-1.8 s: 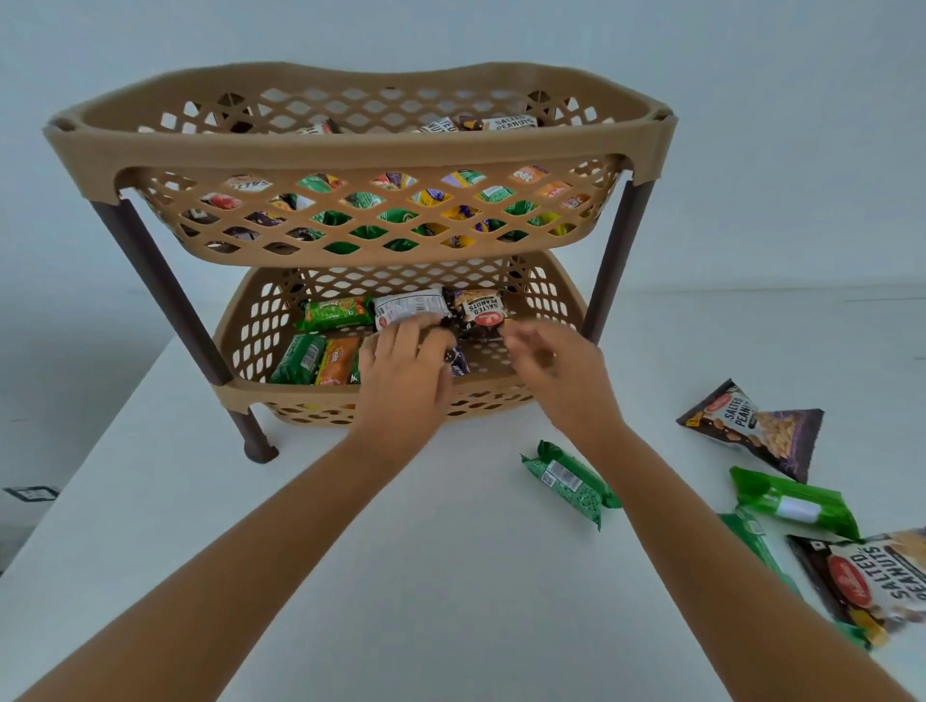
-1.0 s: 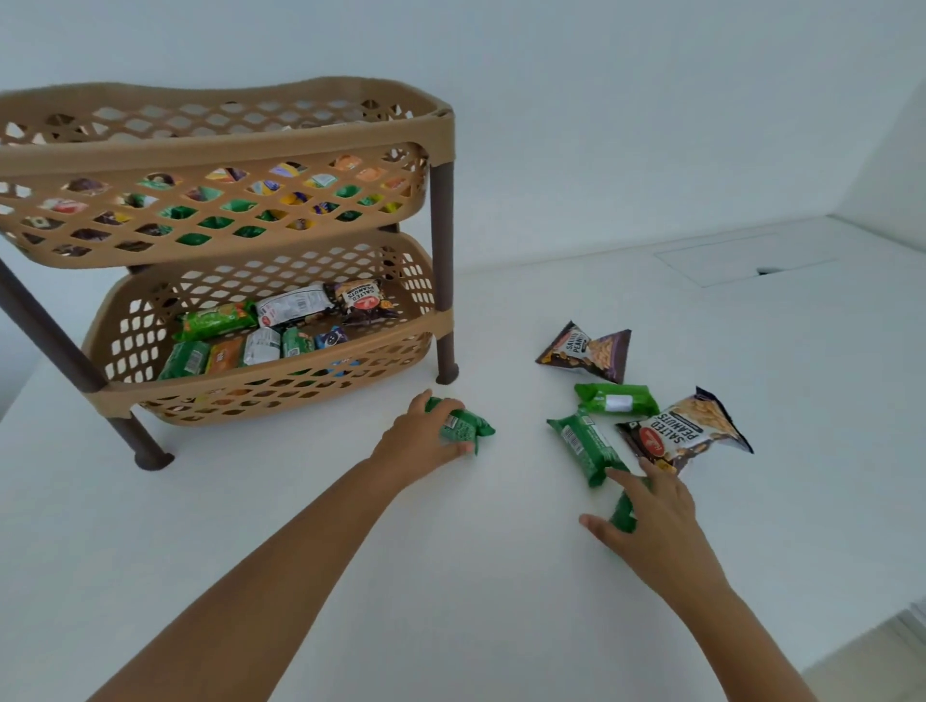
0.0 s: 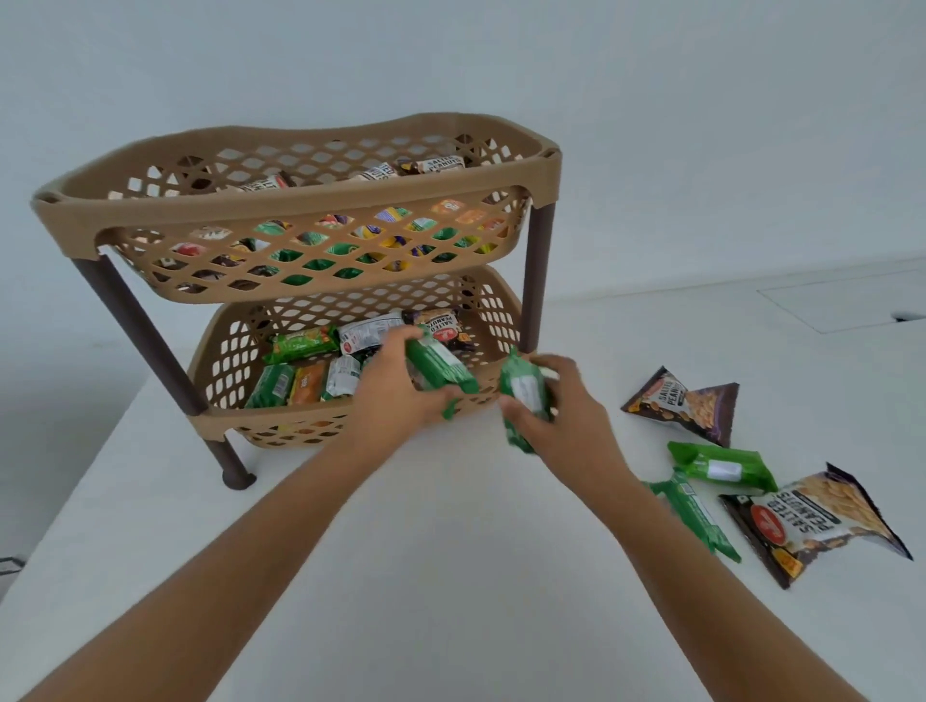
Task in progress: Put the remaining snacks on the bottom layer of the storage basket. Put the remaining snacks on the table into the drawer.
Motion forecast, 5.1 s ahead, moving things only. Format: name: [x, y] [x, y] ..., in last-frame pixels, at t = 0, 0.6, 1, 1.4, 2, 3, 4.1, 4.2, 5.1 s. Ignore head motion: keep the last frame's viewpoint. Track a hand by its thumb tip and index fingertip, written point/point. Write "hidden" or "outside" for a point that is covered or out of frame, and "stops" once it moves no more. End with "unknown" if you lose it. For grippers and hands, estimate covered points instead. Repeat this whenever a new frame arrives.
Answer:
dark green snack packet: [524, 395] [451, 344] [449, 360] [467, 358] [467, 358] hidden hidden hidden hidden
left hand: [457, 393]/[427, 330] [453, 374]/[441, 325] [451, 370]/[437, 347] [427, 395]/[427, 362] outside/[349, 682] outside outside outside unknown
right hand: [501, 401]/[526, 363] [462, 348]/[463, 315] [465, 352]/[467, 344] [429, 392]/[418, 355] outside/[349, 674] outside outside outside unknown

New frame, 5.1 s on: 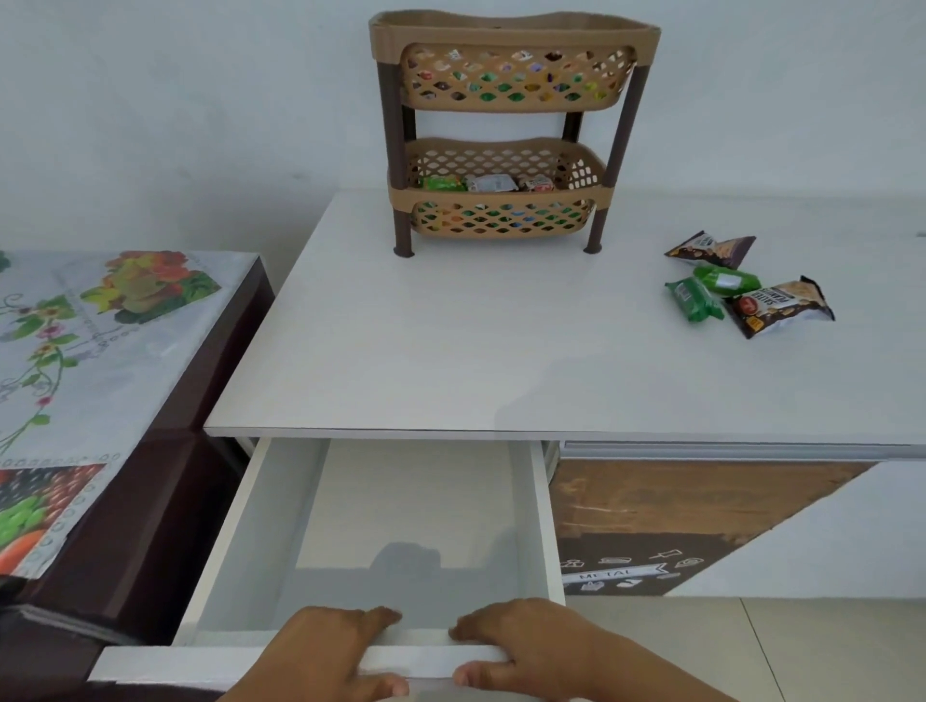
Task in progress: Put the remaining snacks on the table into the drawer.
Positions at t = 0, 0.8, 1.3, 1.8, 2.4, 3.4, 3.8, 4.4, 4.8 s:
dark green snack packet: [694, 300] [694, 300] [689, 293] [683, 311] [447, 480] [410, 503] stops
black salted peanuts bag with red logo: [778, 307] [778, 307] [766, 306] [767, 310] [582, 432] [438, 536] [437, 537] [458, 521] [458, 521]
white drawer: [379, 564] hidden hidden hidden [391, 513] stops
left hand: [407, 671]/[414, 585] [704, 351]/[679, 305] [724, 318]/[712, 294] [691, 331]/[695, 322] [452, 508]/[471, 494] [419, 531]/[430, 490] [417, 555]/[422, 491] [460, 512]/[475, 457] [525, 433]/[517, 387]
right hand: [454, 667]/[443, 616] [736, 333]/[759, 302] [736, 319]/[755, 295] [749, 324]/[759, 300] [554, 471]/[559, 418] [447, 553]/[412, 490] [445, 566]/[419, 492] [454, 517]/[452, 446] [536, 434]/[538, 385]

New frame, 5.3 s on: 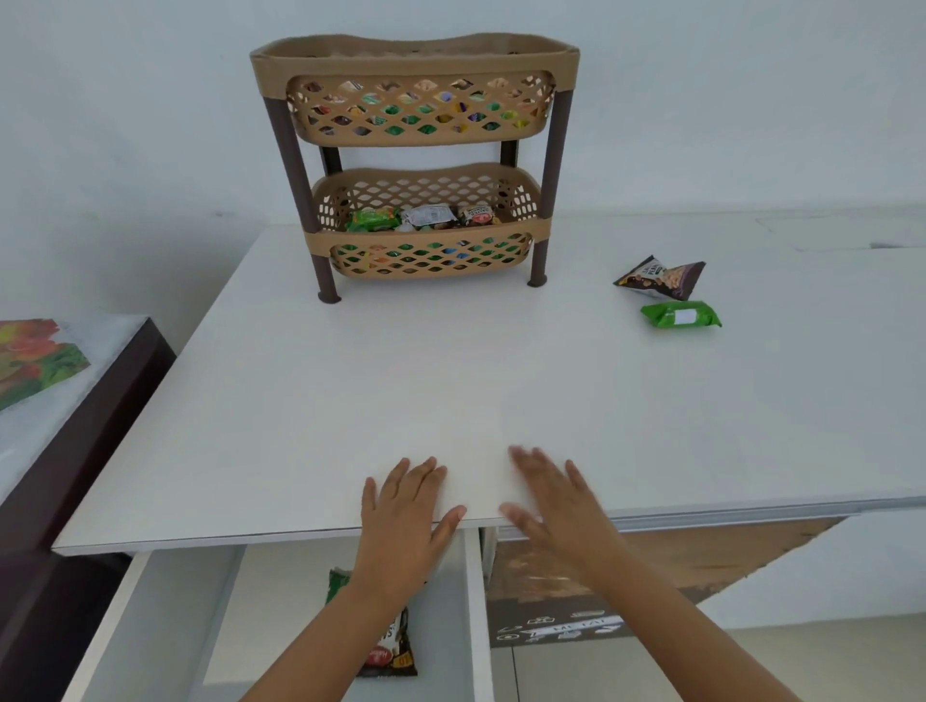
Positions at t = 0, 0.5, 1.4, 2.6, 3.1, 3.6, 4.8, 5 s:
bright green snack packet: [681, 314] [681, 314] [681, 314] [700, 314] [704, 320] [516, 440] [423, 585] [410, 606]
purple-edged salted peanuts bag: [660, 278] [660, 278] [669, 275] [648, 333] [516, 444] [307, 631] [281, 618] [275, 621]
left hand: [460, 499]/[439, 461] [555, 432]/[528, 396] [666, 266]/[625, 253] [662, 362]/[612, 312] [530, 491]/[461, 416] [335, 676]/[307, 559] [297, 646]/[302, 562] [284, 649]/[299, 563]
right hand: [504, 503]/[516, 441] [674, 385]/[717, 347] [651, 333]/[660, 307] [666, 339]/[672, 324] [679, 340]/[686, 330] [517, 458]/[521, 438] [382, 621]/[403, 605] [390, 631]/[414, 610]

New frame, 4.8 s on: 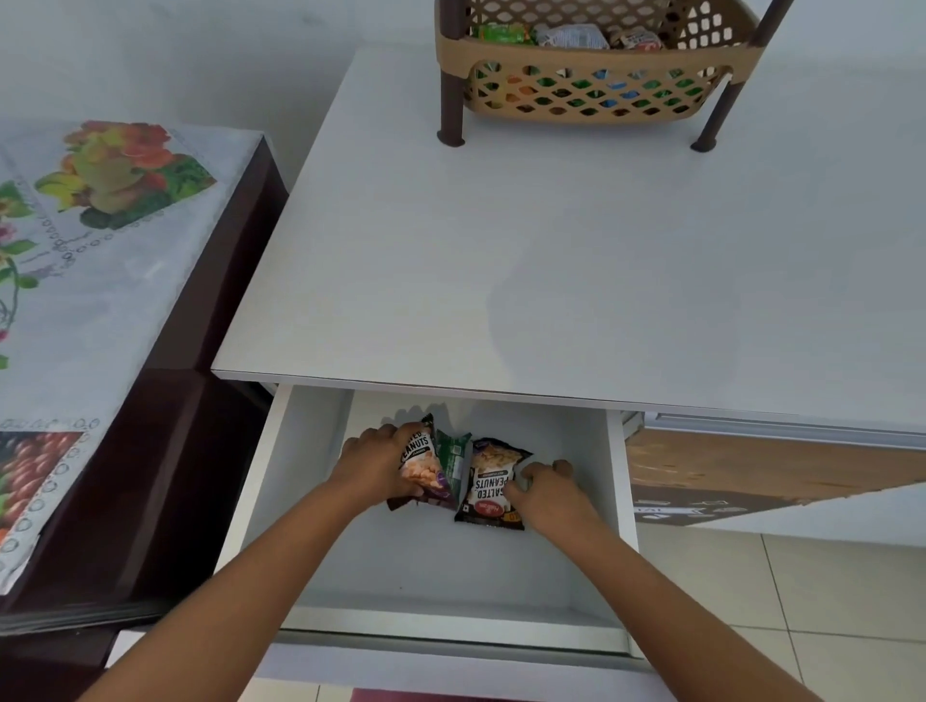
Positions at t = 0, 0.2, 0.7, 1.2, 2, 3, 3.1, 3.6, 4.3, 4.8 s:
bright green snack packet: [565, 457] [545, 473] [532, 467] [527, 461] [526, 469] [630, 687] [630, 687] [630, 687] hidden hidden
purple-edged salted peanuts bag: [421, 465] [412, 466] [413, 458] [419, 449] [413, 466] [443, 679] [443, 679] [443, 679] hidden hidden
white drawer: [427, 533] [427, 533] [427, 533] [427, 533] [427, 533] [431, 591] [432, 598] [436, 559] [438, 467] [440, 427]
left hand: [423, 490]/[422, 418] [407, 490]/[416, 419] [409, 491]/[413, 423] [404, 471]/[428, 414] [449, 471]/[445, 413] [505, 683]/[488, 566] [500, 692]/[492, 569] [490, 624]/[481, 510] [503, 449]/[526, 351] [497, 414]/[518, 349]
right hand: [507, 482]/[519, 470] [509, 491]/[525, 476] [517, 490]/[512, 473] [529, 492]/[528, 444] [528, 495]/[544, 444] [515, 689]/[512, 584] outside/[516, 594] [527, 639]/[520, 550] [526, 444]/[544, 347] [540, 401]/[547, 359]

